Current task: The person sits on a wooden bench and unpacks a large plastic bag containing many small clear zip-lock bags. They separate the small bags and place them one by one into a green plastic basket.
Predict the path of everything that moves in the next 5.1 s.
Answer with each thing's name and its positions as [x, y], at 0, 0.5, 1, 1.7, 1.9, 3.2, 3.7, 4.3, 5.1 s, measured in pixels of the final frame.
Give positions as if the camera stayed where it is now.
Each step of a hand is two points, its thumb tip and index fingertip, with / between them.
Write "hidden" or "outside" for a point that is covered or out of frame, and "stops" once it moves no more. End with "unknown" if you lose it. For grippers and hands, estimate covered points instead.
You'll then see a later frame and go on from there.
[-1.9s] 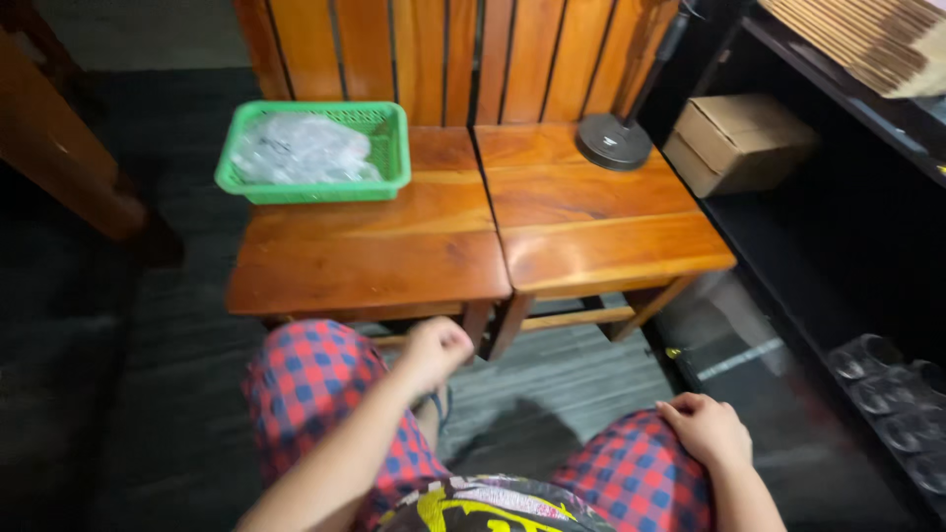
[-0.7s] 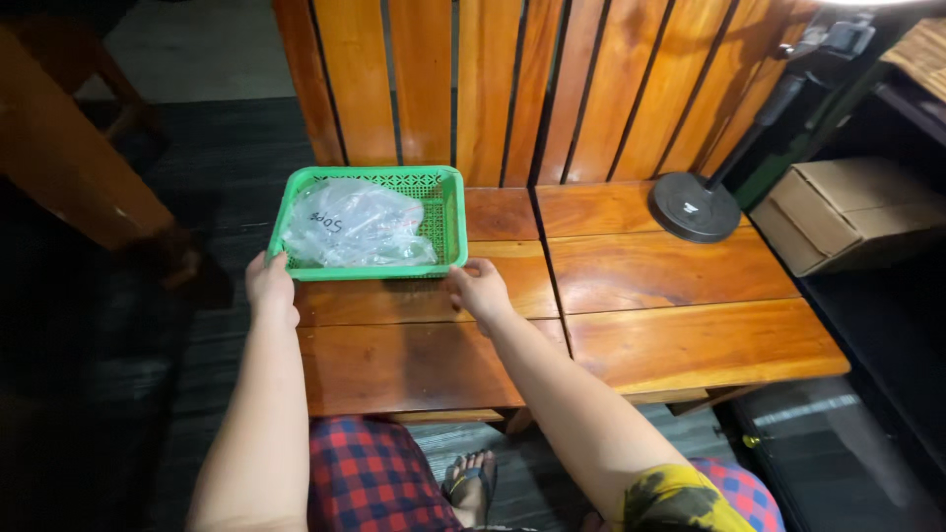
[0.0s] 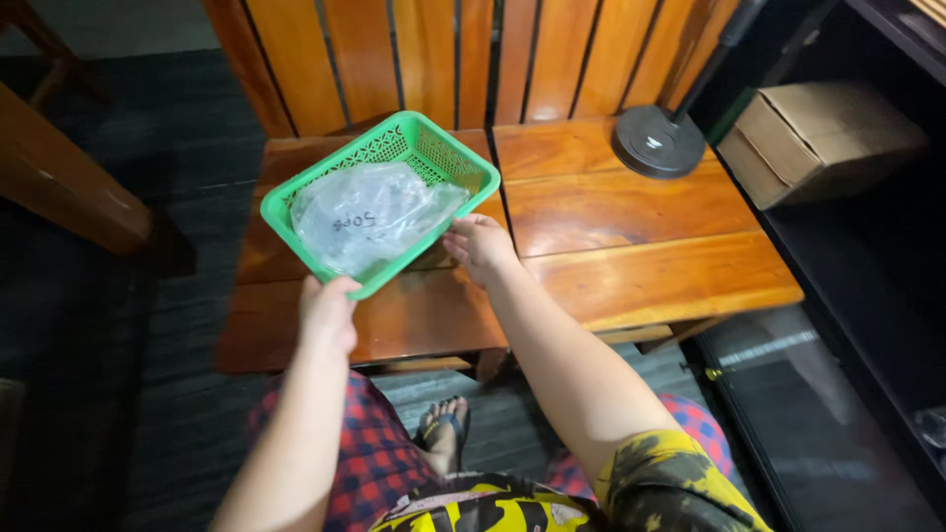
green plastic basket: [380, 204] [529, 243] [638, 245] [667, 232] [670, 230] [667, 241] stops
large translucent plastic bag: [370, 217] [370, 217] [370, 217] [370, 217] [370, 217] [668, 176] [557, 173] [469, 256] [457, 254]
left hand: [359, 280]/[338, 265] [548, 361]/[541, 321] [547, 287]/[556, 284] [592, 263]/[586, 239] [596, 260]/[587, 237] [651, 174]/[645, 158] [507, 147]/[511, 139] [404, 262]/[383, 232] [425, 251]/[421, 218]
right hand: [453, 219]/[459, 218] [589, 262]/[607, 240] [710, 309]/[727, 290] [744, 307]/[754, 287] [749, 304]/[760, 282] [728, 194]/[743, 175] [660, 219]/[629, 199] [495, 259]/[531, 230] [505, 221]/[499, 224]

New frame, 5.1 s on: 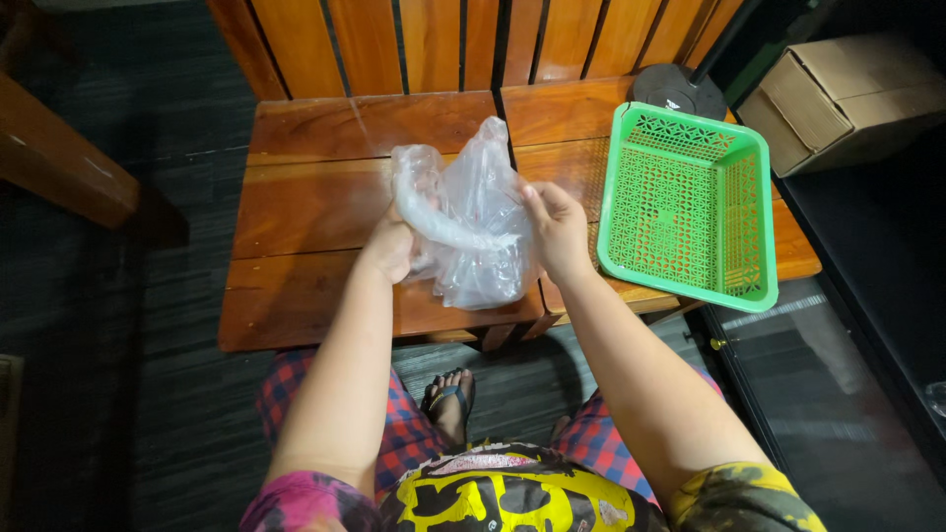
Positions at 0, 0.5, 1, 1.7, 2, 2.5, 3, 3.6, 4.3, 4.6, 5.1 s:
large translucent plastic bag: [467, 222] [461, 193] [468, 182] [463, 202] [469, 210] [478, 221] [489, 218] [458, 161] [442, 176] [433, 187] [423, 175]
left hand: [436, 219]/[431, 183] [430, 217]/[416, 188] [406, 204]/[449, 209] [395, 217]/[416, 220] [400, 196]/[423, 209] [432, 158]/[390, 177] [455, 166]/[453, 171] [403, 116]/[417, 119] [398, 149]/[377, 144] [450, 152]/[416, 140] [390, 118]/[394, 128]
right hand: [523, 187]/[516, 190] [498, 130]/[490, 129] [521, 82]/[504, 83] [441, 239]/[500, 146] [467, 259]/[518, 171] [507, 259]/[537, 190] [492, 263]/[512, 234] [500, 181]/[502, 170] [472, 195]/[477, 161] [446, 193]/[463, 160] [453, 195]/[474, 153]

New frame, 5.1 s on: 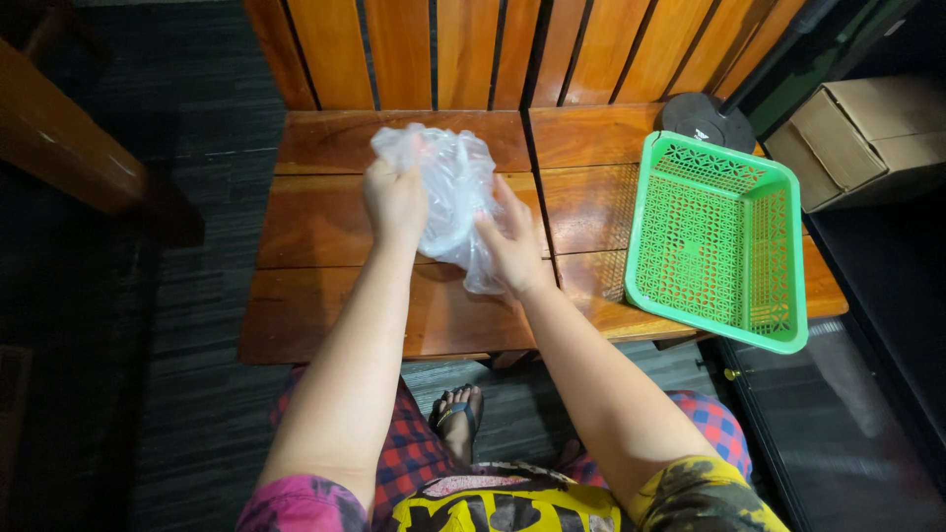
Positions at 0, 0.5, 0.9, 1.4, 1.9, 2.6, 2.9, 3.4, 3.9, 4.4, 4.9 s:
large translucent plastic bag: [449, 195] [438, 199] [453, 208] [461, 184] [476, 135] [500, 169] [472, 164] [445, 145] [458, 138] [468, 163] [465, 160]
left hand: [422, 140]/[424, 148] [394, 162]/[390, 169] [417, 173]/[410, 174] [451, 99]/[411, 154] [475, 65]/[432, 122] [487, 138]/[487, 149] [442, 147]/[434, 113] [433, 167]/[398, 150] [438, 151]/[403, 118] [442, 167]/[425, 119] [440, 135]/[424, 118]
right hand: [478, 217]/[501, 176] [468, 247]/[491, 200] [459, 246]/[488, 209] [486, 268]/[498, 226] [491, 266]/[509, 221] [527, 159]/[538, 126] [508, 157]/[505, 150] [504, 122]/[505, 117] [531, 117]/[542, 113] [533, 128]/[535, 123] [530, 132]/[529, 133]

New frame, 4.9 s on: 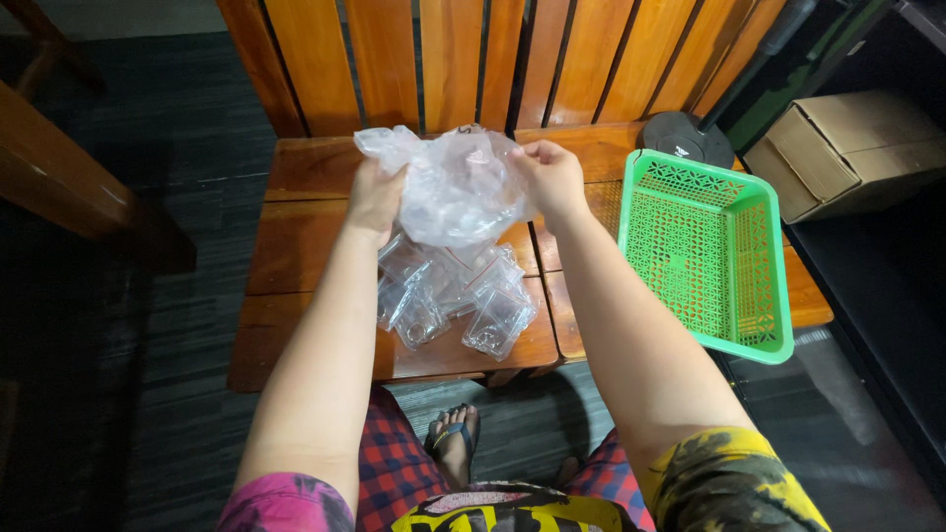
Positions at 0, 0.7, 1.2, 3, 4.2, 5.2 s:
large translucent plastic bag: [452, 183] [458, 115] [521, 127] hidden hidden hidden
left hand: [427, 160]/[411, 144] [392, 125]/[403, 141] [461, 159]/[454, 167] unknown
right hand: [514, 155]/[513, 156] [552, 122]/[547, 131] [582, 175]/[569, 185] [546, 295]/[547, 297] [547, 295]/[552, 300] [516, 354]/[525, 335]

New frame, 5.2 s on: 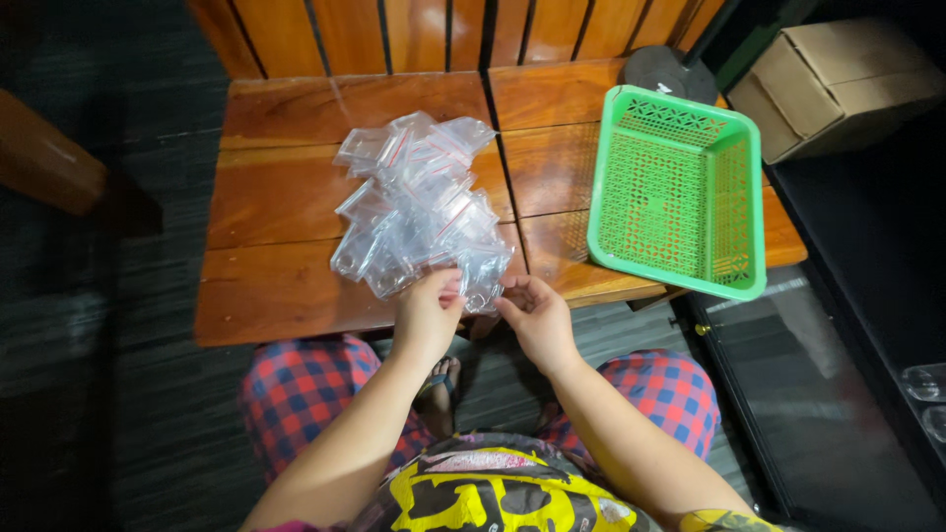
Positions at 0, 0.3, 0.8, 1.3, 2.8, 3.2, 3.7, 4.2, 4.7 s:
small clear zip-lock bag: [482, 276] [506, 263] [652, 163] [643, 132] hidden [631, 151] stops
left hand: [464, 301]/[459, 274] [492, 291]/[489, 261] [622, 208]/[634, 170] [623, 162]/[628, 158] [571, 158]/[567, 141] [459, 211]/[449, 203] [466, 267]/[460, 259] [464, 268]/[464, 250] [470, 265]/[472, 245]
right hand: [491, 300]/[500, 281] [518, 291]/[529, 268] [655, 204]/[679, 174] [651, 163]/[667, 147] [617, 122]/[621, 112] [527, 187]/[532, 174] [492, 254]/[498, 232] [496, 263]/[501, 245] [500, 259]/[507, 234]

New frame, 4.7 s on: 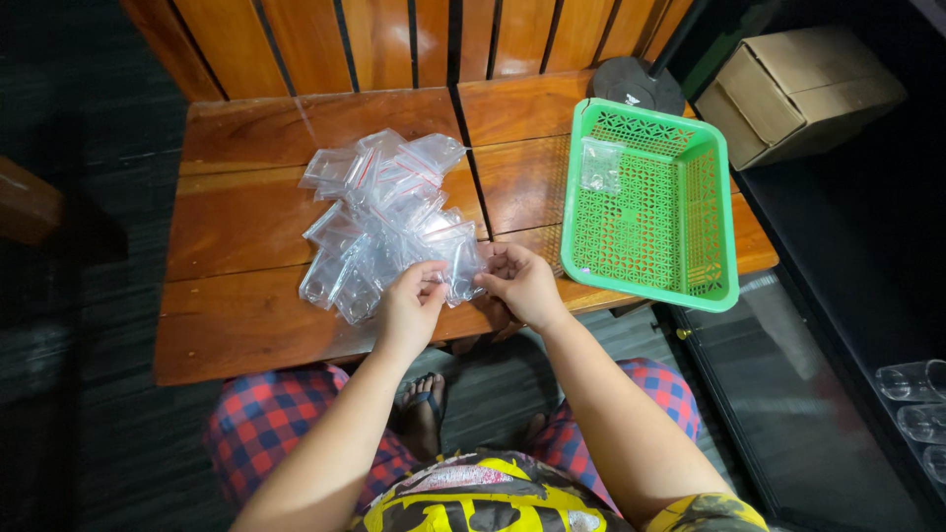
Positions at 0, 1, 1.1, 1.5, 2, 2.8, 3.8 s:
small clear zip-lock bag: [461, 269] [457, 270] [458, 269] [470, 248] [608, 152] [615, 152] [614, 158]
left hand: [444, 286]/[445, 266] [448, 291]/[449, 274] [450, 292]/[450, 274] [458, 276]/[453, 262] [596, 206]/[601, 159] [614, 183]/[605, 165] [612, 169]/[604, 170]
right hand: [474, 279]/[480, 253] [473, 282]/[474, 267] [473, 283]/[474, 267] [475, 280]/[478, 258] [610, 187]/[620, 167] [620, 180]/[621, 162] [619, 176]/[620, 159]

